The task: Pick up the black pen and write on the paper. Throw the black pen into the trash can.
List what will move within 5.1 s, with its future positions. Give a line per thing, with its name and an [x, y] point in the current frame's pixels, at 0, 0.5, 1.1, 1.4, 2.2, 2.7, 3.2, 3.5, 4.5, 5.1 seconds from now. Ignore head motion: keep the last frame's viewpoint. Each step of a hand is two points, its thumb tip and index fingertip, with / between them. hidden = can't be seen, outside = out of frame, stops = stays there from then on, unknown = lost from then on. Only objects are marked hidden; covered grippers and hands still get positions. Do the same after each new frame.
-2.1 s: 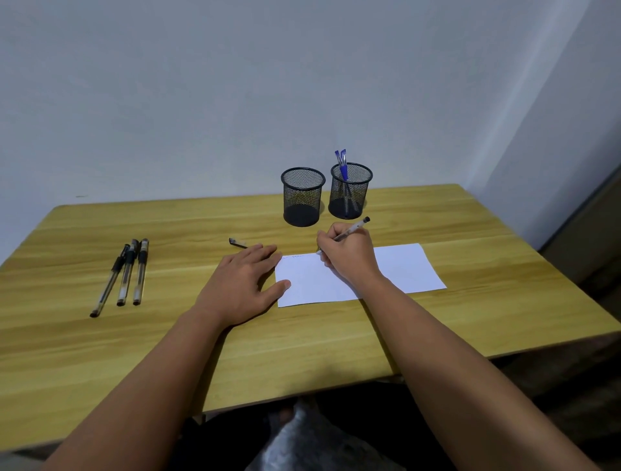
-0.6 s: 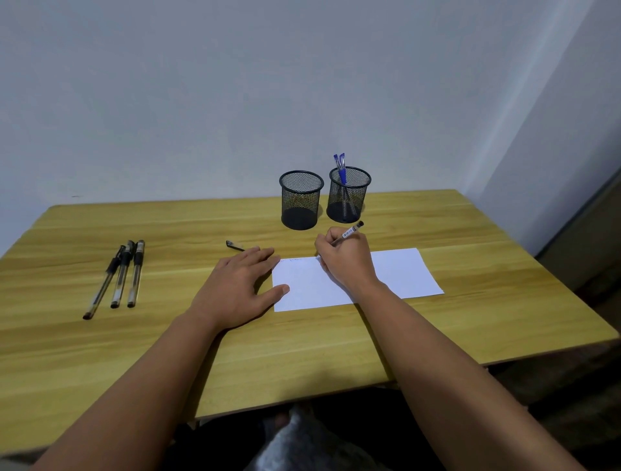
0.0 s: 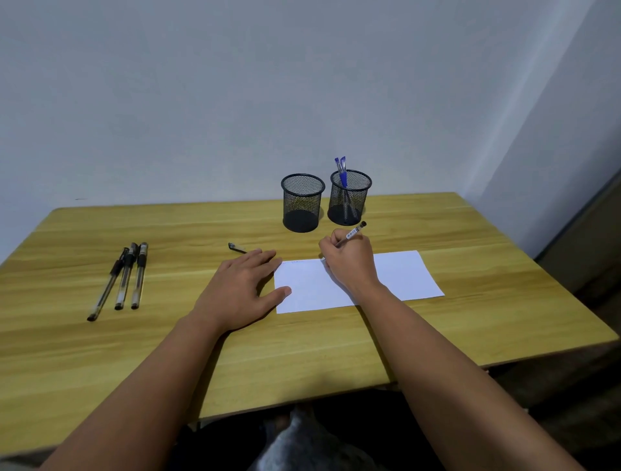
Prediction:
black gel pen: [346, 238] [347, 237] [369, 234] [360, 226] [287, 236] [276, 247] [260, 247] [283, 236] outside hidden
black pen cap: [237, 249] [237, 249] [241, 251] [242, 252] [238, 242] [243, 251] [232, 249] [254, 232] hidden hidden
left hand: [286, 287]/[281, 257] [285, 288]/[280, 256] [269, 271]/[267, 251] [235, 262]/[247, 249] [235, 250]/[241, 244] [238, 251]/[246, 246] [229, 250]/[229, 245] [242, 236]/[240, 226] [573, 326]/[547, 310] [567, 327]/[541, 315]
right hand: [327, 243]/[339, 258] [331, 242]/[337, 256] [344, 215]/[347, 242] [325, 214]/[336, 236] [290, 232]/[289, 236] [280, 242]/[281, 247] [263, 245]/[263, 250] [292, 240]/[294, 242] outside/[612, 437] outside

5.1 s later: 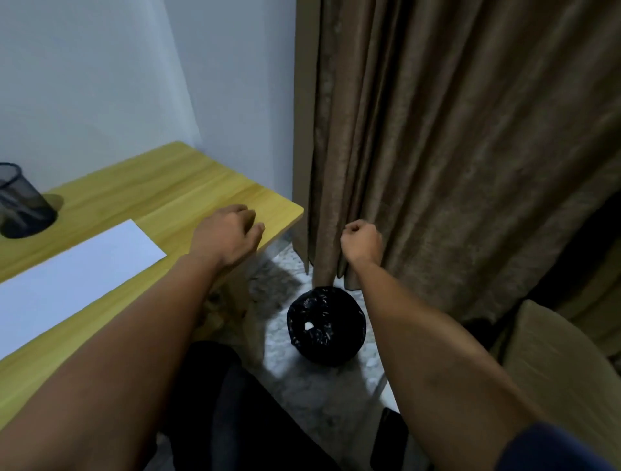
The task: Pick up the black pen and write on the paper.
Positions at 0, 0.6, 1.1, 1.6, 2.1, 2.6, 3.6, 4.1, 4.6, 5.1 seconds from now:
black gel pen: outside outside outside outside outside outside [7, 245] [13, 261] stops
left hand: [262, 223]/[252, 223] outside outside outside outside outside outside outside outside outside
right hand: [350, 232]/[343, 231] [42, 218]/[41, 221] outside outside outside outside outside outside/[3, 285] outside/[9, 288] outside/[5, 290]

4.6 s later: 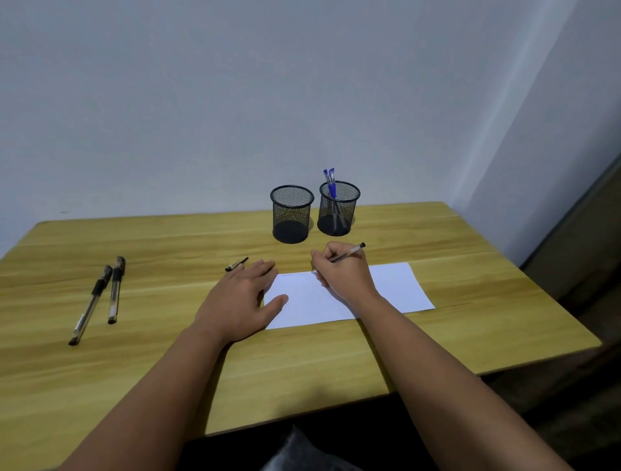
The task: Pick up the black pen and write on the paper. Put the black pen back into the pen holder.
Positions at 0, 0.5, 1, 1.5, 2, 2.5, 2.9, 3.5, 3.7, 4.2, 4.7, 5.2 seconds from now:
black gel pen: [340, 257] [340, 258] [341, 255] [341, 256] [343, 255] [343, 254] [344, 254] [345, 254] [356, 251] [365, 239] [342, 226] [315, 247]
black pen cap: [237, 264] [237, 264] [237, 264] [237, 264] [237, 264] [237, 264] [237, 264] [237, 264] [237, 264] [237, 264] [241, 265] [252, 251]
left hand: [283, 296]/[277, 266] [283, 297]/[276, 268] [283, 296]/[276, 267] [282, 297]/[276, 267] [283, 297]/[276, 267] [282, 296]/[276, 267] [282, 296]/[276, 267] [283, 297]/[276, 268] [283, 297]/[276, 267] [283, 296]/[277, 267] [234, 270]/[231, 269] [242, 252]/[249, 253]
right hand: [313, 253]/[324, 271] [313, 254]/[322, 272] [320, 254]/[327, 270] [323, 255]/[333, 272] [323, 252]/[338, 268] [325, 254]/[339, 269] [327, 255]/[341, 270] [328, 255]/[341, 268] [335, 252]/[345, 266] [333, 224]/[337, 242] [335, 218]/[334, 224] [316, 250]/[313, 247]

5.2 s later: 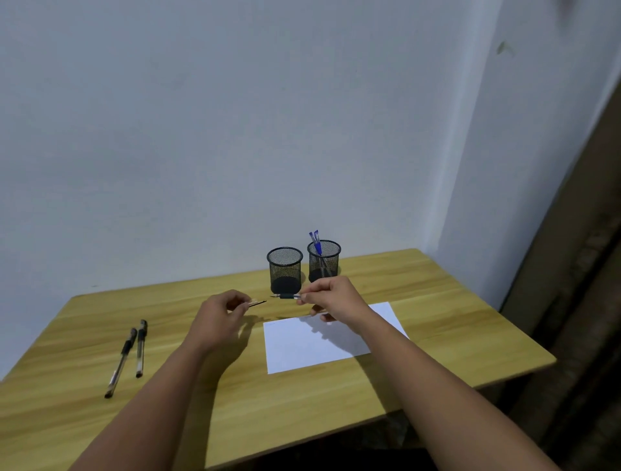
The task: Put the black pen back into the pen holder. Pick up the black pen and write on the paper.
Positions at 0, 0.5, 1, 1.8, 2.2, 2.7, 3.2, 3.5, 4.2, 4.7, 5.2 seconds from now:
black gel pen: [304, 296] [304, 297] [301, 276] [283, 262] stops
black gel pen: [142, 348] [142, 348] [142, 348] [142, 348] [142, 348] [140, 348] [167, 324] [219, 278] [319, 268] [352, 274] [350, 297]
black pen cap: [253, 304] [275, 299] hidden hidden hidden hidden hidden hidden hidden hidden hidden
black pen cap: hidden hidden hidden hidden hidden hidden [133, 328] [189, 298] [276, 302] [220, 324] [213, 319]
left hand: [246, 306]/[251, 306] [265, 298]/[272, 299] [273, 256]/[277, 241] [295, 274]/[275, 250] [232, 275]/[220, 259] [130, 333]/[127, 331] [138, 330]/[134, 304] [200, 298]/[202, 294] [274, 300]/[268, 317] [223, 328]/[220, 313] [280, 346]/[272, 324]
right hand: [305, 299]/[303, 297] [305, 297]/[304, 300] [301, 280]/[300, 276] [285, 251]/[286, 241] [255, 244]/[251, 244] [134, 351]/[160, 352] [168, 325]/[175, 328] [221, 269]/[223, 275] [322, 264]/[317, 265] [348, 269]/[340, 272] [326, 288]/[330, 305]

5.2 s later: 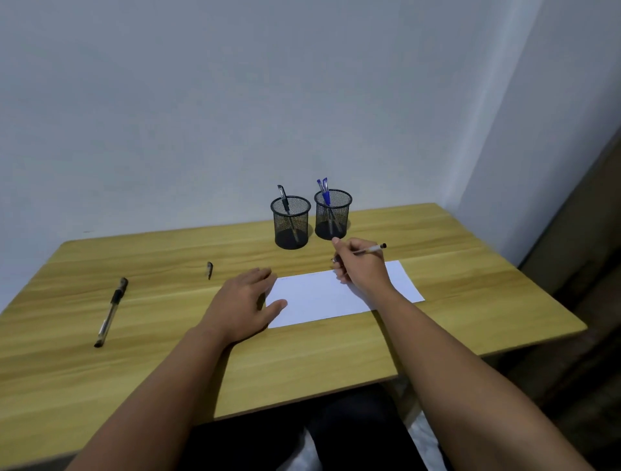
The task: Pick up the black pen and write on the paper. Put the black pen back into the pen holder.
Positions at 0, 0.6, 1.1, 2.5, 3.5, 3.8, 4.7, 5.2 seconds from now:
black gel pen: [360, 253] [354, 253] [347, 255] [354, 253] [348, 253] [348, 252] [346, 252] [363, 246]
right hand: [334, 242]/[338, 260] [326, 248]/[340, 268] [325, 256]/[335, 271] [328, 241]/[334, 262] [330, 258]/[338, 272] [331, 258]/[338, 271] [337, 256]/[345, 269] [339, 241]/[349, 259]

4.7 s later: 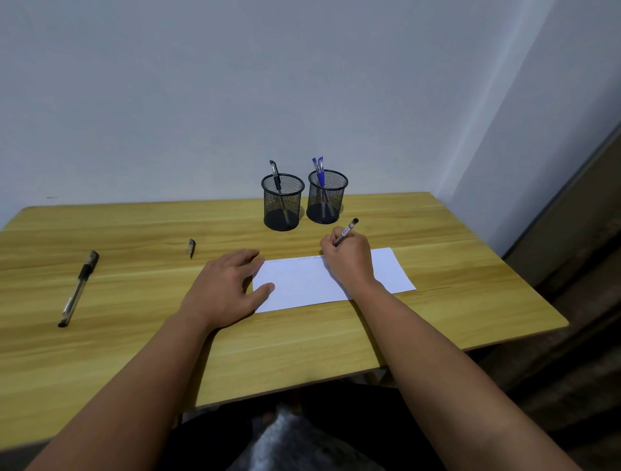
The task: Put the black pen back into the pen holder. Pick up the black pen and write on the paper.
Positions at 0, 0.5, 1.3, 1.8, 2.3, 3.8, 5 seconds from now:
black gel pen: [341, 237] [359, 232] [317, 220] [296, 217] [296, 209] [289, 180] [282, 191]
black pen cap: [191, 249] [191, 249] [197, 241] [236, 205] [256, 203] hidden hidden
left hand: [268, 285]/[262, 260] [270, 286]/[264, 262] [195, 246]/[204, 242] [230, 201]/[229, 206] [251, 196]/[247, 203] [296, 206]/[273, 181] [59, 259]/[71, 259]
right hand: [330, 240]/[337, 254] [332, 225]/[342, 244] [309, 207]/[307, 221] [292, 217]/[291, 217] [296, 208]/[294, 209] [288, 181]/[292, 178] [61, 297]/[100, 288]

